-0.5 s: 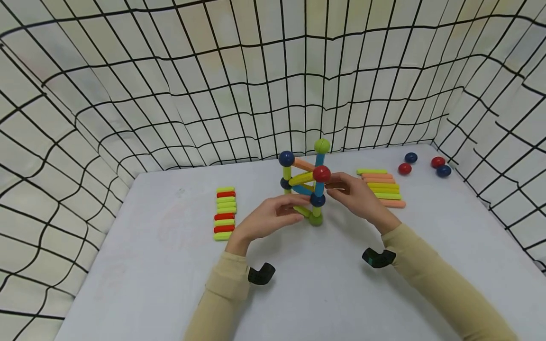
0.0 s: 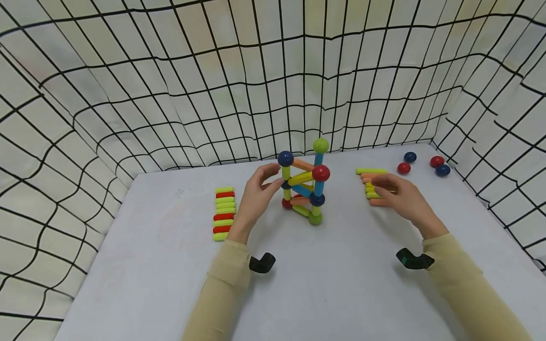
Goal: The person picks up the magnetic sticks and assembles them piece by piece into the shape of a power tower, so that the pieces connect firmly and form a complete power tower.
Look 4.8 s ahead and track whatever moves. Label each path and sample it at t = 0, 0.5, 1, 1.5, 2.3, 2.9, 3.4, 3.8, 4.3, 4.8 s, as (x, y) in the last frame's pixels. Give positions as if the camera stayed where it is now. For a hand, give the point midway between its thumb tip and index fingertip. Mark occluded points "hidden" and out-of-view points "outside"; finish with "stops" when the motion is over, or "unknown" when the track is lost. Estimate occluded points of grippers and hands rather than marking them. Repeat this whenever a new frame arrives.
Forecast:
long orange magnetic stick: (303, 165) (298, 173) (297, 174) (297, 174) (297, 175) (297, 175) (298, 174) hidden hidden hidden
long orange magnetic stick: (383, 203) (385, 204) (377, 205) (340, 180) (311, 167) stops
left hand: (271, 174) (275, 185) (275, 189) (275, 190) (275, 190) (275, 190) (276, 194) (281, 199) (219, 229) (214, 240)
right hand: (360, 185) (380, 207) (362, 203) (329, 177) (307, 170) (306, 176) (312, 198) (317, 191) stops

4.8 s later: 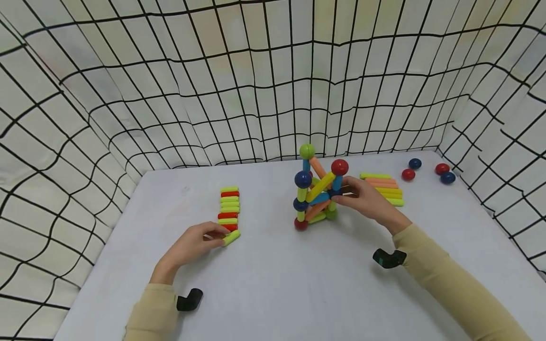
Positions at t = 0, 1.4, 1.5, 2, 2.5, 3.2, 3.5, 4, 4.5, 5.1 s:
long orange magnetic stick: (318, 169) (318, 169) (318, 169) (318, 169) (318, 169) (318, 169) (323, 167) (320, 188) stops
short lime magnetic stick: (231, 238) (295, 162) (297, 163) (302, 162) (304, 163) (306, 164) (309, 161) (320, 162) stops
left hand: (217, 238) (283, 158) (285, 157) (289, 158) (289, 160) (285, 190) (287, 197) (287, 177) (263, 193) (219, 228)
right hand: (321, 193) (320, 192) (320, 192) (321, 192) (320, 192) (321, 192) (324, 196) (306, 217) (324, 190) (322, 192)

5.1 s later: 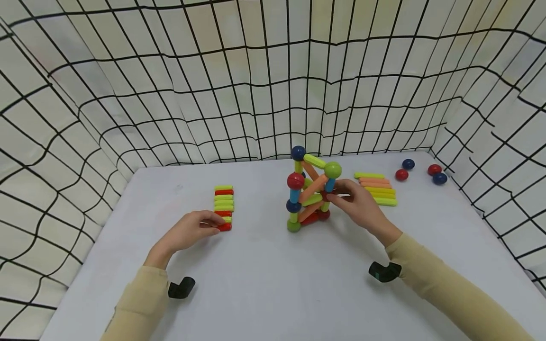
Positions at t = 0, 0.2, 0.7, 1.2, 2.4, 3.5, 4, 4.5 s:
long orange magnetic stick: (314, 188) (314, 188) (314, 188) (314, 188) (314, 188) (298, 185) hidden hidden
short lime magnetic stick: (315, 161) (315, 161) (315, 161) (315, 161) (315, 161) (319, 167) (313, 173) (313, 173)
short red magnetic stick: (224, 227) (223, 227) (225, 231) (260, 199) (297, 165) (304, 158) stops
left hand: (212, 226) (211, 226) (214, 231) (249, 200) (281, 163) (274, 183) (255, 193) (211, 221)
right hand: (317, 192) (317, 192) (317, 192) (317, 192) (317, 192) (307, 207) (319, 184) (317, 183)

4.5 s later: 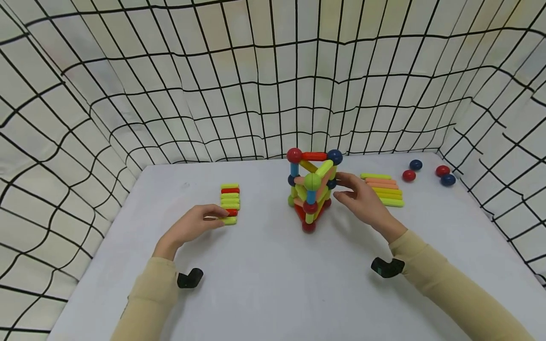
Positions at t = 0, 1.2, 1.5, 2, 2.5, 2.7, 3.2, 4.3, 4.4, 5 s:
short lime magnetic stick: (229, 221) (288, 170) (292, 168) (297, 168) (298, 166) (300, 160) stops
short red magnetic stick: (232, 212) (232, 212) (232, 212) (232, 212) (232, 212) (232, 212) hidden (236, 210) (245, 199) (293, 156)
left hand: (217, 218) (274, 165) (277, 164) (282, 167) (289, 179) (285, 172) (256, 193) (226, 211) (236, 201) (283, 159)

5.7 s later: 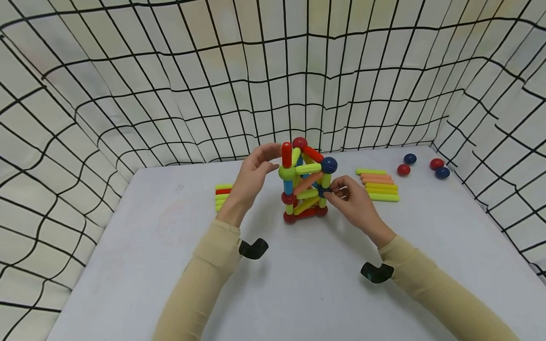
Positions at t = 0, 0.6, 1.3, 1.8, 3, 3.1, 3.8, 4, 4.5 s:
short red magnetic stick: (313, 154) (308, 156) (300, 161) (300, 161) (300, 161) (300, 161) (300, 161) (295, 161) (285, 171)
short lime magnetic stick: (295, 156) (288, 164) (289, 174) (289, 174) (289, 174) (289, 174) (289, 173) (289, 176) (309, 176)
short red magnetic stick: (287, 155) (295, 165) (300, 174) (300, 174) (300, 174) (300, 174) (301, 174) (303, 173) (324, 150)
short lime magnetic stick: (220, 208) (220, 208) (220, 208) (227, 210) (279, 146) (279, 145) (280, 145) (275, 148) (293, 174)
left hand: (267, 154) (273, 149) (231, 196) (215, 209) (270, 149) (270, 149) (270, 157) (266, 160) (269, 188)
right hand: (317, 191) (315, 182) (312, 184) (312, 184) (312, 184) (312, 184) (298, 213) (297, 215) (313, 188)

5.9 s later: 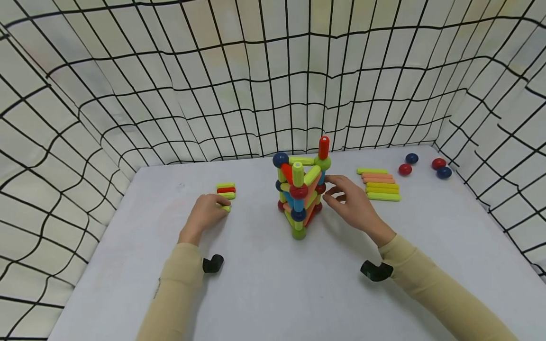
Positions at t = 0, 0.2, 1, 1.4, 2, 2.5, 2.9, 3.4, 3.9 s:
short lime magnetic stick: (301, 161) (301, 161) (301, 161) (301, 161) (294, 162) (292, 164) stops
short red magnetic stick: (288, 172) (288, 172) (288, 172) (288, 172) (293, 178) (316, 170) stops
short lime magnetic stick: (311, 175) (311, 175) (311, 175) (311, 174) (310, 165) (309, 155) (309, 156) stops
short red magnetic stick: (323, 148) (323, 148) (323, 148) (324, 148) (313, 141) (290, 137) (291, 137) (286, 139) (286, 140)
short lime magnetic stick: (298, 175) (298, 175) (298, 175) (298, 175) (312, 172) (331, 143) stops
short lime magnetic stick: (226, 207) (236, 203) (279, 144) (279, 144) (272, 152) (301, 168) stops
red magnetic ball: (405, 170) (405, 170) (405, 170) (405, 170) (405, 170) (405, 170) (405, 169) (407, 166) (344, 124)
left hand: (219, 207) (229, 202) (267, 137) (274, 155) (269, 165) (280, 176) (275, 143) (280, 145) (279, 147)
right hand: (312, 187) (312, 187) (312, 187) (309, 194) (302, 204) (336, 169) (391, 162) (389, 163) (335, 123)

